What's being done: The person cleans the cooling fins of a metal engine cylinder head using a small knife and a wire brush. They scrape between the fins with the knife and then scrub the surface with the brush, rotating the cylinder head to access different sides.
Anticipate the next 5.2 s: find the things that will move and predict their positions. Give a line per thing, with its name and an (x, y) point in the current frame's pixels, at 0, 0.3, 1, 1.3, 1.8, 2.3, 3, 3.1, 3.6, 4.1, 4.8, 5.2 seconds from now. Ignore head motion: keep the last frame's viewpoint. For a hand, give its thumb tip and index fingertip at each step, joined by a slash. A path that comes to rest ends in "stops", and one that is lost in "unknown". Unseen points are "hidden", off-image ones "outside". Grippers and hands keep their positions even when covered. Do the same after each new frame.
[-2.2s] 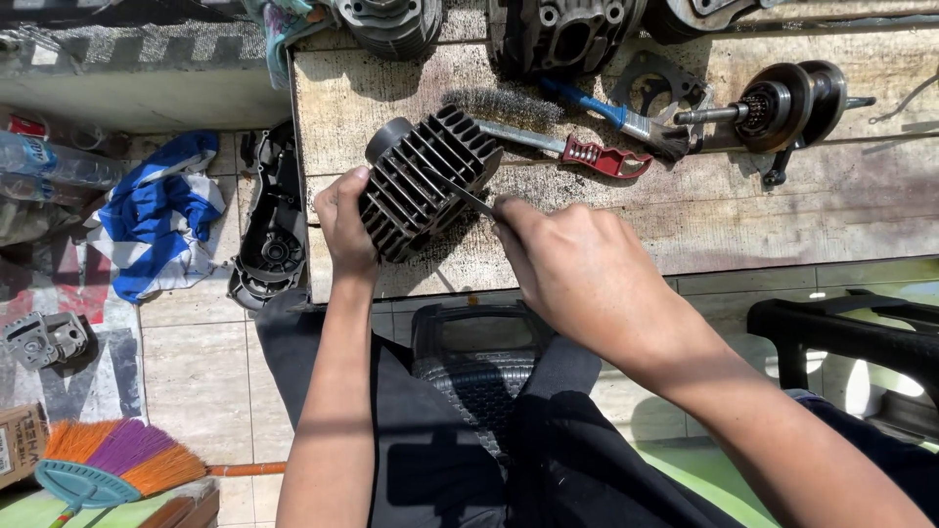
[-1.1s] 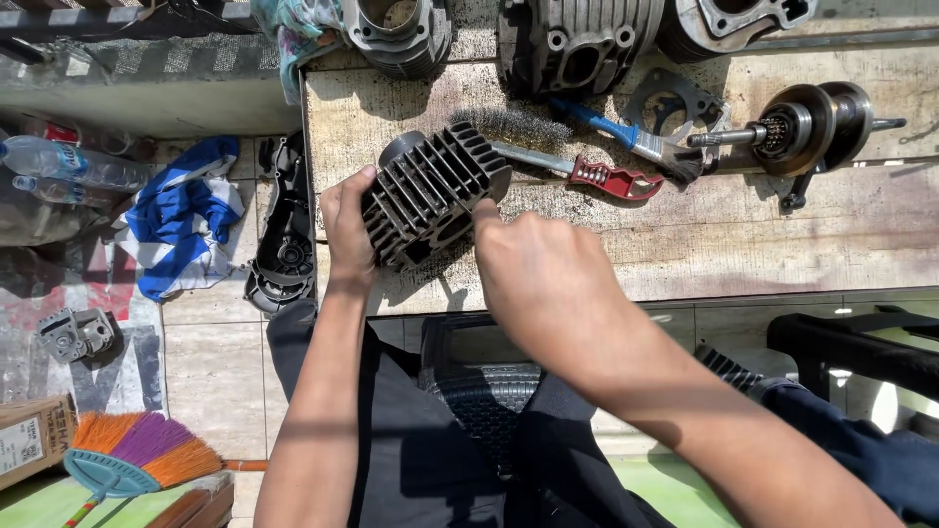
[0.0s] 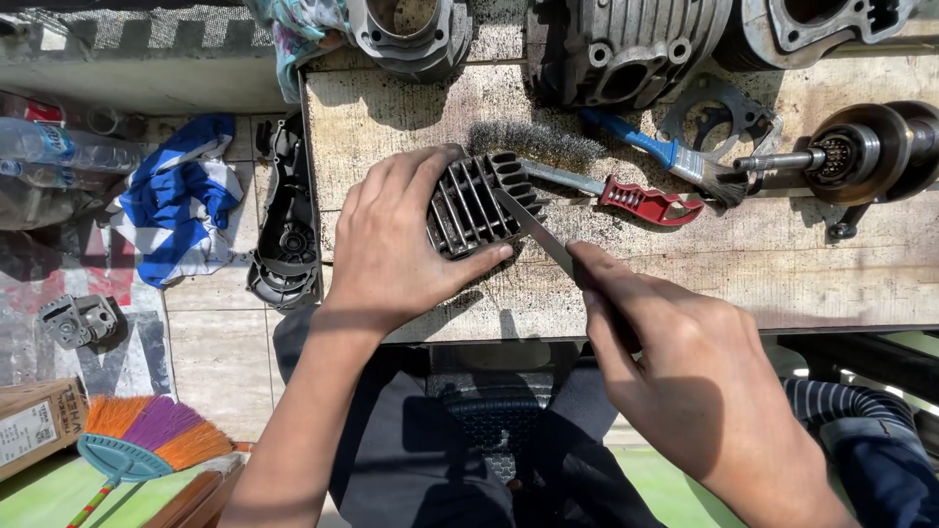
finned metal engine cylinder head: (467, 205) (470, 202) (471, 202) (468, 203) (467, 200) (468, 204) (476, 187) (479, 184) (473, 193) (468, 195) stops
small knife with red handle: (565, 260) (534, 239) (546, 256) (575, 219) (547, 250) (544, 244) (556, 238) (557, 233) (544, 203) (539, 261) (549, 242) (544, 249)
left hand: (515, 251)/(447, 150) (503, 247)/(455, 151) (505, 248)/(454, 152) (501, 246)/(454, 153) (499, 241)/(449, 149) (499, 239)/(441, 144) (498, 221)/(449, 129) (501, 220)/(452, 125) (498, 222)/(445, 130) (495, 227)/(441, 135) stops
right hand: (604, 322)/(590, 256) (565, 318)/(563, 237) (574, 310)/(563, 245) (619, 251)/(587, 204) (582, 280)/(564, 227) (562, 262)/(549, 233) (588, 275)/(574, 222) (581, 268)/(576, 218) (595, 217)/(566, 223) (558, 293)/(542, 220) (580, 267)/(569, 217) (575, 274)/(555, 226)

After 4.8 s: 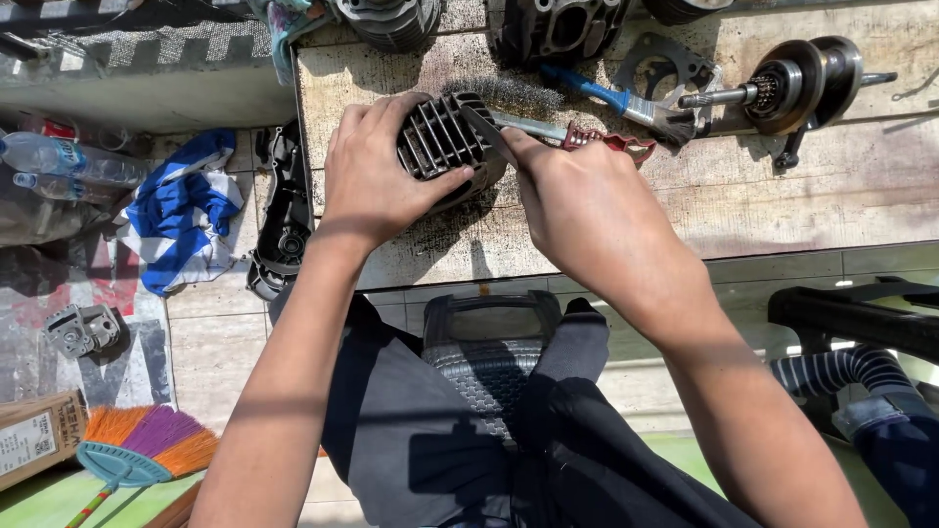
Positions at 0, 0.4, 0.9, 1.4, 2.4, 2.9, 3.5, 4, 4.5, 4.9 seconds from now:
small knife with red handle: (505, 150) (505, 164) (468, 148) (497, 171) (482, 162) (518, 168) (468, 158) (477, 160) stops
right hand: (530, 165)/(521, 131) (531, 181)/(512, 146) (494, 205)/(482, 140) (522, 199)/(513, 163) (516, 222)/(500, 153) (538, 187)/(510, 143) (505, 193)/(494, 147) (520, 209)/(496, 141) (508, 188)/(490, 155) (509, 183)/(489, 145)

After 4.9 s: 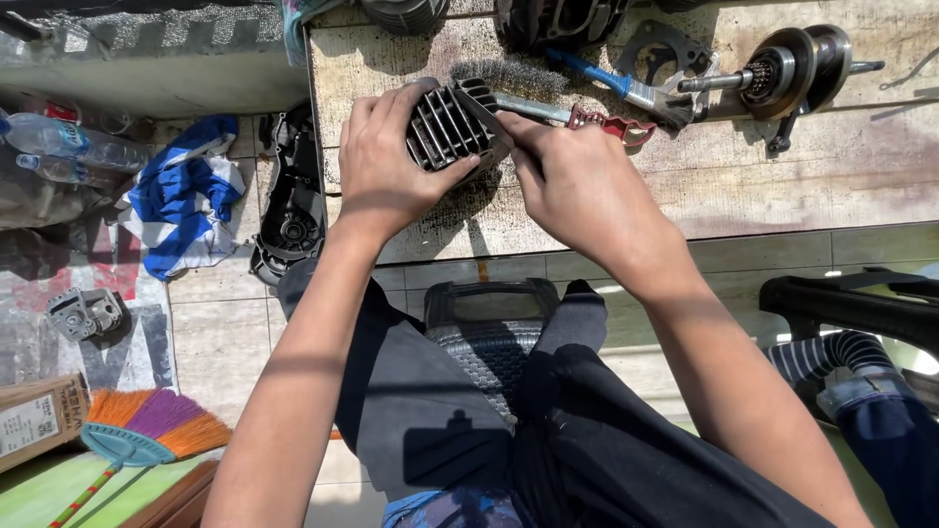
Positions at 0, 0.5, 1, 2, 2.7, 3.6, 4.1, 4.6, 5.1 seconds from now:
small knife with red handle: (503, 135) (504, 150) (463, 150) (458, 150) (453, 148) (465, 164) (446, 147) (461, 156) (450, 154)
left hand: (474, 159)/(429, 84) (471, 159)/(426, 84) (468, 158)/(424, 83) (464, 156)/(424, 86) (470, 156)/(424, 92) (465, 167)/(423, 87) (454, 157)/(422, 85) (473, 149)/(420, 82) (467, 162)/(423, 87)
right hand: (531, 154)/(511, 116) (532, 175)/(510, 137) (504, 198)/(485, 137) (503, 220)/(472, 143) (496, 199)/(469, 151) (493, 191)/(472, 139) (492, 197)/(458, 135) (499, 207)/(462, 138) (506, 215)/(473, 145)

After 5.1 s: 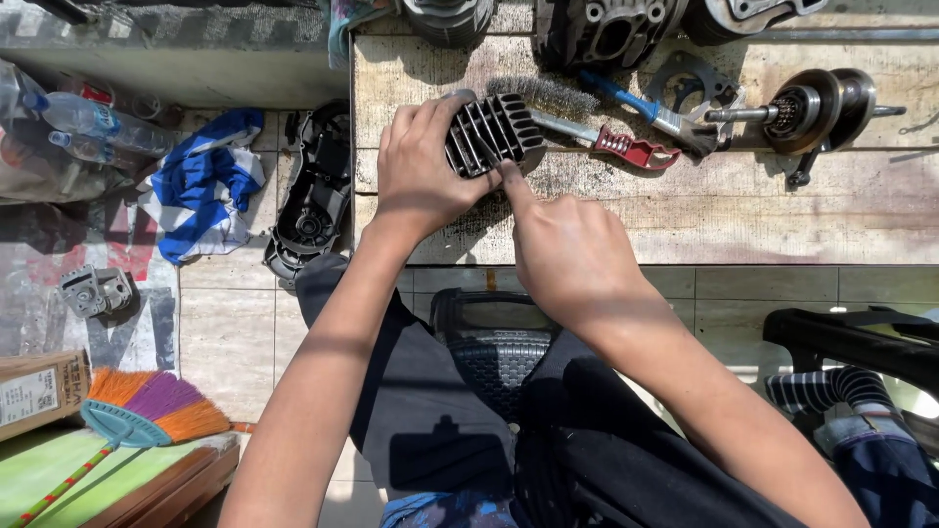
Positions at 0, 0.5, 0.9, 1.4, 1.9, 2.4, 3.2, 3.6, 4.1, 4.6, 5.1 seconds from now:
small knife with red handle: (493, 161) (490, 164) (506, 181) (486, 162) (497, 158) (504, 191) (499, 190) (504, 174) (496, 178) (488, 169) (692, 185)
left hand: (503, 170)/(469, 94) (494, 172)/(467, 100) (511, 173)/(468, 95) (492, 170)/(466, 97) (496, 177)/(458, 95) (503, 166)/(462, 96) (498, 161)/(452, 95) (494, 176)/(448, 97) (502, 174)/(447, 108) (491, 179)/(445, 104) (470, 179)/(411, 116)
right hand: (543, 225)/(516, 155) (524, 192)/(507, 146) (530, 206)/(515, 159) (522, 191)/(504, 152) (536, 210)/(515, 144) (525, 225)/(506, 153) (517, 214)/(506, 152) (528, 185)/(514, 153) (528, 203)/(516, 151) (533, 219)/(514, 157) (701, 206)/(707, 205)

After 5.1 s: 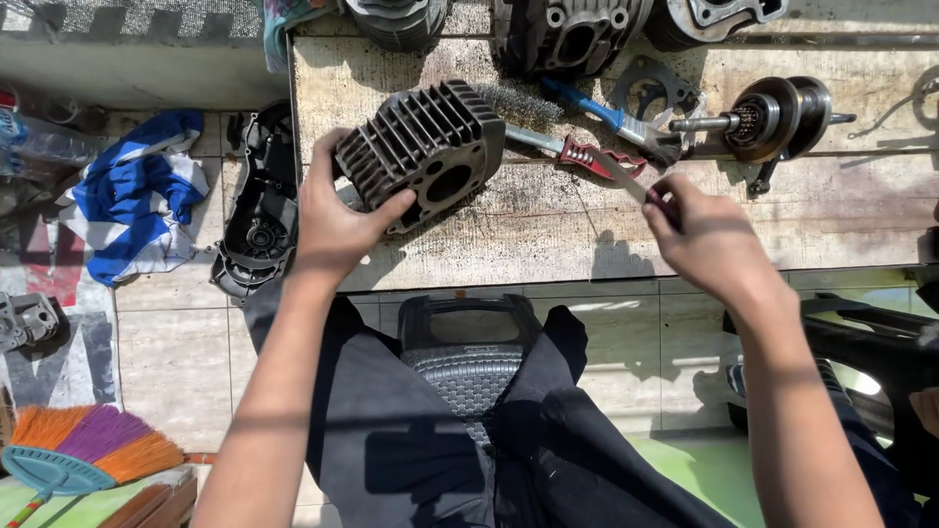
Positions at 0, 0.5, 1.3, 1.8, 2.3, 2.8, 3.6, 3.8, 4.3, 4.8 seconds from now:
finned metal engine cylinder head: (421, 155) (400, 136) (447, 144) (441, 130) (445, 182) (436, 144) (424, 152) (412, 146) (385, 122) (381, 141)
left hand: (421, 198)/(355, 133) (435, 151)/(359, 36) (471, 197)/(471, 69) (454, 169)/(417, 83) (440, 217)/(420, 124) (447, 183)/(400, 95) (398, 108)/(354, 116) (377, 106)/(366, 128) (335, 98)/(326, 115) (381, 117)/(346, 58)
right hand: (653, 213)/(659, 211) (626, 216)/(642, 180) (617, 228)/(620, 200) (592, 220)/(590, 194) (469, 229)/(478, 132) (466, 176)/(471, 108) (629, 238)/(607, 218) (594, 408)/(584, 401) (624, 412)/(610, 438) (620, 239)/(616, 213)

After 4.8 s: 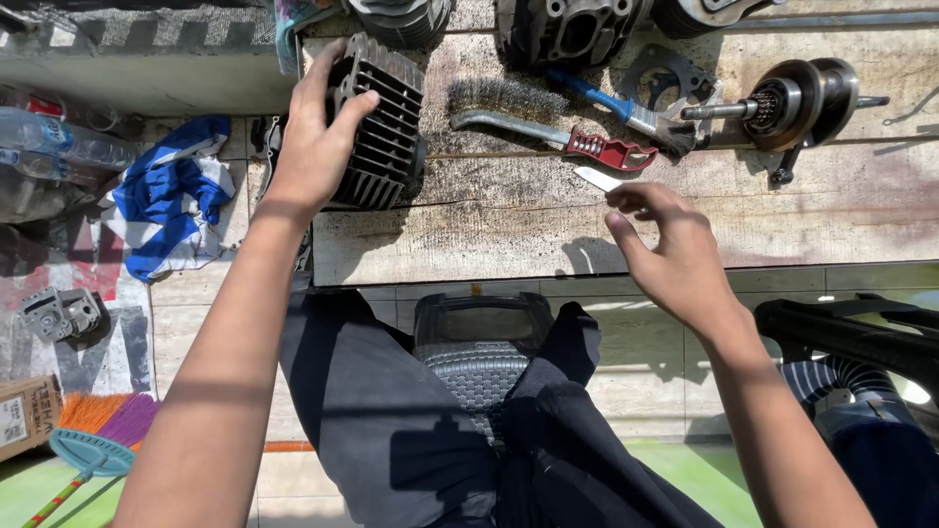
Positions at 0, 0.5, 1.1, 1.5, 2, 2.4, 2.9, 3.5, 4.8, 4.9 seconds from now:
finned metal engine cylinder head: (373, 125) (359, 127) (369, 116) (370, 134) (378, 144) (375, 144) (384, 140) (394, 127) (396, 118) (398, 120)
wire brush with red handle: (552, 135) (552, 135) (552, 135) (552, 135) (552, 135) (516, 115) (511, 98) (496, 115) (474, 182) (427, 166)
left hand: (371, 99)/(338, 43) (369, 79)/(368, 40) (315, 72)/(335, 155) (303, 117)/(333, 175) (326, 148)/(354, 186) (321, 153)/(363, 179) (299, 154)/(336, 145) (291, 135)/(356, 121) (254, 122)/(284, 95) (250, 121)/(324, 109)
right hand: (613, 221)/(610, 195) (439, 173)/(436, 149) (439, 138)/(412, 156) (456, 130)/(436, 155) (622, 159)/(633, 133) (615, 151)/(638, 125) (579, 145)/(592, 132) (594, 155)/(601, 185) (547, 217)/(544, 246) (523, 205)/(512, 230)

